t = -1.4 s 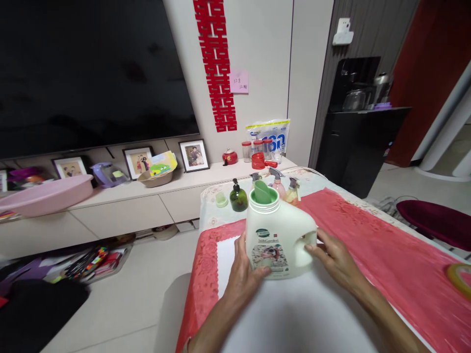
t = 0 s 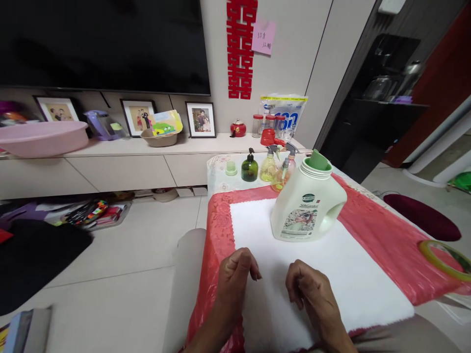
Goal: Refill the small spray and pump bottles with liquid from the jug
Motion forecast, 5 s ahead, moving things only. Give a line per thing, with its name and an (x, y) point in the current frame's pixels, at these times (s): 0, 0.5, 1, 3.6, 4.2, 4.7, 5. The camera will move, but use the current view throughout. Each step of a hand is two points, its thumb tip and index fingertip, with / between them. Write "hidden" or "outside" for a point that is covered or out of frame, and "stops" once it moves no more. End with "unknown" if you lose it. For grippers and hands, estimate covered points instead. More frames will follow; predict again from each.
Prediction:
round dark green bottle: (249, 171) (249, 171) (249, 171) (251, 167) (243, 182) (260, 259) (283, 270)
black pump head with tube: (250, 156) (250, 156) (250, 156) (251, 154) (242, 165) (261, 233) (304, 250)
left hand: (249, 249)/(256, 277) (245, 241)/(247, 274) (253, 241)/(249, 271) (258, 173)/(242, 157) (250, 188)/(237, 171) (276, 268)/(252, 234) (285, 275)/(271, 243)
right hand: (299, 273)/(288, 293) (292, 253)/(294, 284) (285, 249)/(288, 281) unknown

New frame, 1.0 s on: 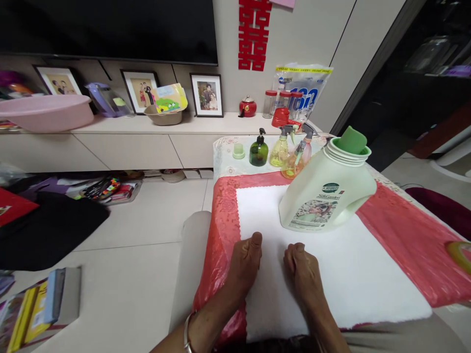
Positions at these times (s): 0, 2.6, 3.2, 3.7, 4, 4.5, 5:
round dark green bottle: (258, 154) (260, 150) (251, 166) (267, 248) (292, 265) (285, 262) (283, 264)
black pump head with tube: (261, 137) (261, 135) (251, 146) (269, 223) (326, 252) (308, 245) (299, 243)
left hand: (260, 231)/(253, 260) (268, 158)/(251, 139) (258, 173)/(245, 154) (284, 260)/(259, 222) (293, 267)/(279, 234) (294, 270)/(278, 234) (291, 273)/(277, 232)

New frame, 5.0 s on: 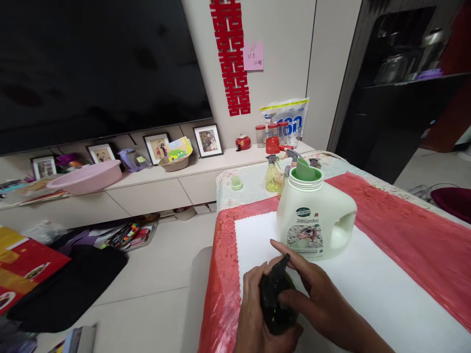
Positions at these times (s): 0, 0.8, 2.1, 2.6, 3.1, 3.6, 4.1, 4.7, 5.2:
round dark green bottle: (278, 302) (275, 296) (277, 301) (277, 300) (277, 299) (276, 299) (277, 299) (279, 296) (263, 252)
black pump head with tube: (278, 275) (278, 281) (278, 286) (282, 285) (232, 226) (239, 220) (244, 222) stops
left hand: (292, 313)/(270, 264) (271, 309)/(260, 263) (281, 300)/(266, 245) (283, 299)/(273, 247) (238, 229)/(223, 205) (244, 214)/(238, 218) (242, 226)/(235, 221) (292, 345)/(271, 257) (272, 269)/(253, 230)
right hand: (281, 295)/(271, 243) (286, 316)/(274, 246) (287, 346)/(260, 270) unknown

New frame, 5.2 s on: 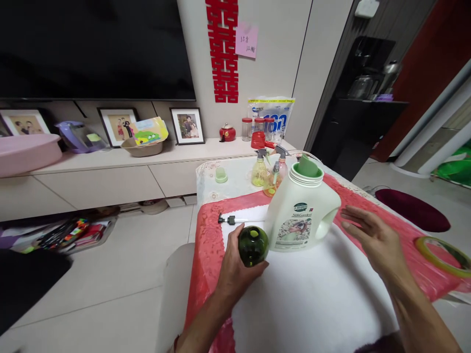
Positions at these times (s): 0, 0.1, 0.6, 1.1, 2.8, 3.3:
large white detergent jug with green spout: (302, 210) (302, 210) (303, 212) (309, 214) (339, 235) (329, 234)
right hand: (342, 222)/(345, 210) (330, 220)/(333, 206) (316, 208)/(316, 207) (329, 205)/(327, 209) (378, 212)/(357, 199) (368, 212)/(346, 199)

